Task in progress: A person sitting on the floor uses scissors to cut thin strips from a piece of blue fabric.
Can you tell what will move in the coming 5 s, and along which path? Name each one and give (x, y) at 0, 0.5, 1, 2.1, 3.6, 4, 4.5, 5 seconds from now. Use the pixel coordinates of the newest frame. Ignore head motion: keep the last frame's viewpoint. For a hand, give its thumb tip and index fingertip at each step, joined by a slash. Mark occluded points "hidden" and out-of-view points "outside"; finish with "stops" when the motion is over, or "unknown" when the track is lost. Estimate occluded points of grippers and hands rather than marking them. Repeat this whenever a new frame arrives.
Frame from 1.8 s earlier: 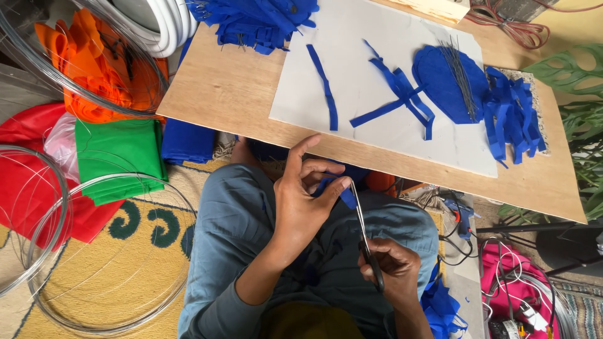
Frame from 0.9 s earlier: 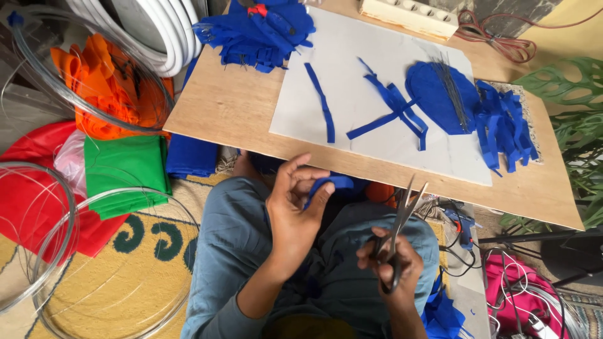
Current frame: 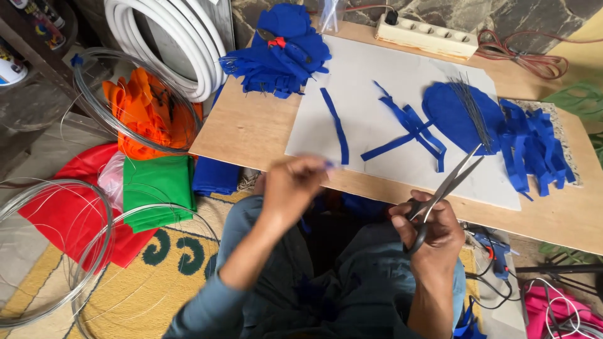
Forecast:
black-handled scissors: (434, 200) (440, 205) (446, 209) (469, 208) (367, 227) stops
blue fabric strip: (320, 169) (314, 124) stops
blue fabric strip: (337, 124) (337, 124) (332, 129) (377, 231) (355, 215) (356, 215) (355, 215) (351, 215)
left hand: (328, 177)/(331, 167) (310, 95)/(301, 87) (317, 95)/(313, 85) (400, 218)/(411, 196) (355, 209)/(357, 205) (357, 208)/(359, 206) (355, 208)/(357, 204) (352, 209)/(354, 207)
right hand: (393, 220)/(414, 194) (401, 223)/(422, 201) (406, 228)/(428, 205) (412, 218)/(442, 188) (358, 258)/(364, 232) (356, 258)/(364, 232) stops

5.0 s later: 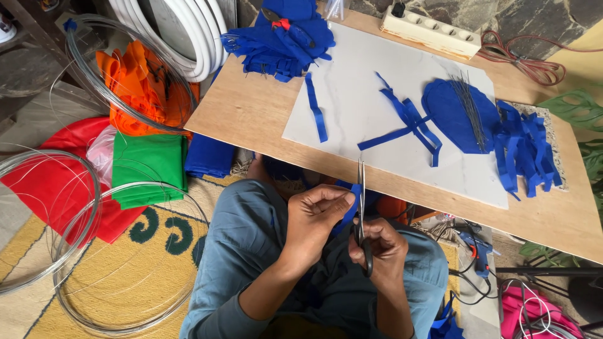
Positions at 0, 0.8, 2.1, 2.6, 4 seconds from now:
black-handled scissors: (362, 218) (353, 224) (356, 223) (355, 222) (345, 229)
blue fabric strip: (351, 207) (328, 197) (343, 199) (339, 200) (299, 191)
left hand: (351, 202)/(354, 199) (342, 196)/(344, 201) (351, 208)/(349, 211) (345, 206)/(348, 207) (322, 192)/(319, 188)
right hand: (349, 252)/(357, 227) (342, 256)/(350, 231) (343, 254)/(353, 231) (342, 255)/(350, 230) (337, 263)/(344, 239)

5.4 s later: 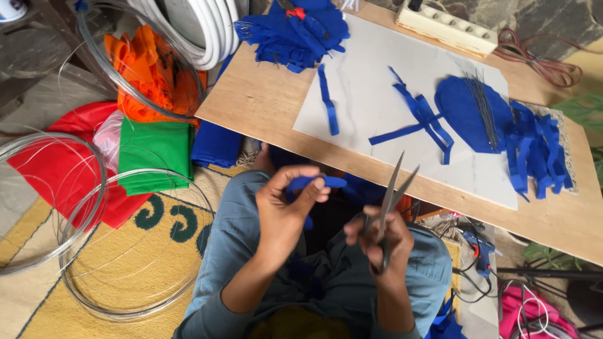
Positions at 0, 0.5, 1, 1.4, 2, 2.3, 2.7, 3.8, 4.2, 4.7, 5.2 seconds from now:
black-handled scissors: (384, 214) (424, 195) (467, 200) (473, 198) (488, 208) (500, 210) (441, 207) (387, 218) (394, 218) (377, 219) (376, 219)
blue fabric strip: (311, 184) (364, 210) (353, 111) (355, 100) stops
blue fabric strip: (412, 100) (412, 100) (412, 100) (412, 100) (418, 96) (444, 92) (414, 177) (350, 180) (352, 189) (365, 210) (368, 208)
left hand: (323, 186)/(319, 171) (362, 219)/(359, 205) (353, 80)/(353, 71) (332, 58)/(344, 40) (428, 102)/(422, 107) (440, 106)/(448, 87) (415, 202)/(426, 186) (345, 149)/(333, 125) (354, 174)/(352, 163) (371, 198)/(374, 193) (371, 199)/(372, 194)
right hand: (371, 254)/(366, 207) (380, 207)/(407, 186) (423, 208)/(448, 195) (426, 212)/(451, 195) (447, 214)/(471, 201) (456, 212)/(480, 199) (401, 214)/(426, 197) (355, 240)/(369, 217) (375, 247)/(381, 217) (363, 248)/(373, 229) (360, 248)/(373, 227)

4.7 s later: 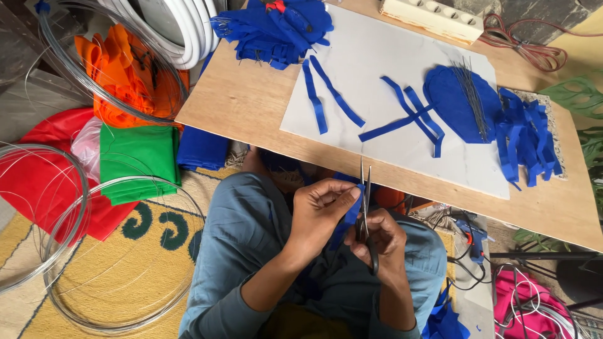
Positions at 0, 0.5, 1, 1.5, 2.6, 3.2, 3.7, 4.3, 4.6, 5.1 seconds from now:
black-handled scissors: (365, 216) (364, 216) (362, 215) (358, 217) (347, 225) (345, 223) (375, 219) (398, 215) (403, 215) (408, 216)
blue fabric strip: (351, 209) (354, 207) (350, 202) (344, 191) (307, 184) (301, 180) (307, 187) (365, 120) (346, 103) (346, 98)
left hand: (357, 196)/(360, 190) (357, 197)/(358, 192) (353, 196)/(354, 184) (347, 198)/(350, 196) (326, 190)/(322, 173) (316, 185)/(312, 164) (316, 188)/(312, 180) (340, 96)/(363, 73) (325, 84)/(337, 61) (322, 68)/(344, 40)
right hand: (352, 247)/(362, 226) (349, 247)/(361, 224) (348, 248)/(358, 221) (347, 249)/(356, 221) (339, 258)/(345, 232) (339, 259)/(346, 231) (368, 252)/(361, 218) (391, 240)/(384, 212) (392, 242)/(389, 215) (397, 242)/(396, 215)

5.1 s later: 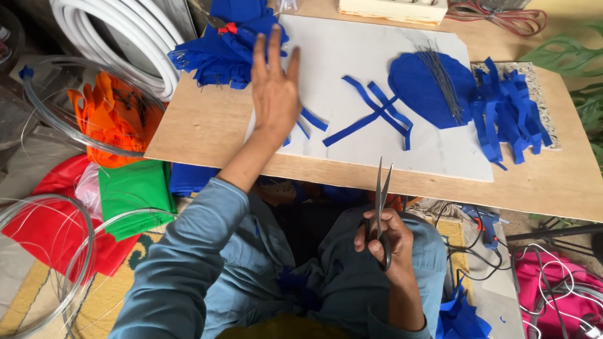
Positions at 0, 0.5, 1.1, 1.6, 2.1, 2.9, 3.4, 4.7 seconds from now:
black-handled scissors: (379, 214) (404, 214) (380, 217) (356, 228) (353, 227) (350, 227) (345, 229) (338, 232)
blue fabric strip: (359, 124) (364, 117) (343, 168) (342, 213) (338, 219) (338, 207) (325, 206) (310, 206)
left hand: (281, 78)/(296, 49) (380, 103)/(384, 102) (345, 164)/(346, 147) (341, 211)/(346, 206) (340, 212)/(345, 208) (334, 209)/(337, 207) (321, 204)/(323, 201) (312, 203)/(309, 191)
right hand: (368, 242)/(368, 214) (391, 242)/(389, 214) (372, 250)/(370, 219) (348, 262)/(348, 233) (342, 261)/(346, 232) (342, 262)/(349, 236) (336, 263)/(342, 234) (332, 267)/(334, 236)

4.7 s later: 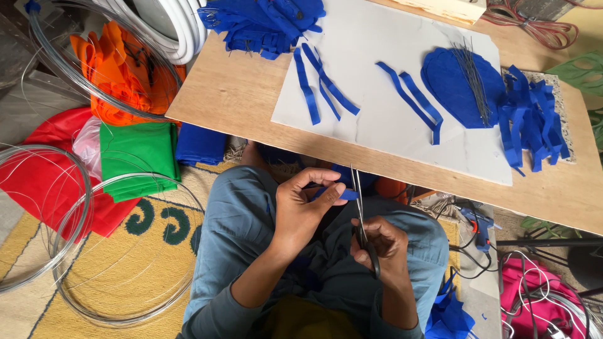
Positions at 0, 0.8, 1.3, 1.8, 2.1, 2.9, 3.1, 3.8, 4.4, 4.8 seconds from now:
black-handled scissors: (361, 221) (355, 225) (351, 225) (386, 187) (397, 179) (451, 174) (453, 174) (477, 184) (460, 182) (460, 181)
blue fabric strip: (334, 193) (326, 189) (322, 188) (333, 194) (362, 200) (321, 78) (317, 82) (318, 74) stops
blue fabric strip: (406, 97) (406, 97) (406, 97) (406, 97) (406, 97) (406, 97) (406, 97) (398, 87) (397, 91) (424, 78)
left hand: (342, 190)/(339, 177) (334, 186)/(326, 164) (329, 184)/(317, 156) (338, 194)/(329, 175) (359, 214)/(357, 202) (303, 52)/(305, 44) (299, 42)/(294, 20) (373, 59)/(370, 61) (381, 64)/(374, 66) (416, 69)/(406, 55)
right hand: (354, 256)/(355, 225) (348, 261)/(351, 229) (343, 262)/(347, 230) (352, 210)/(374, 184) (362, 194)/(387, 172) (415, 185)/(437, 171) (418, 185)/(440, 170) (439, 193)/(464, 179) (425, 193)/(449, 178) (425, 190)/(448, 175)

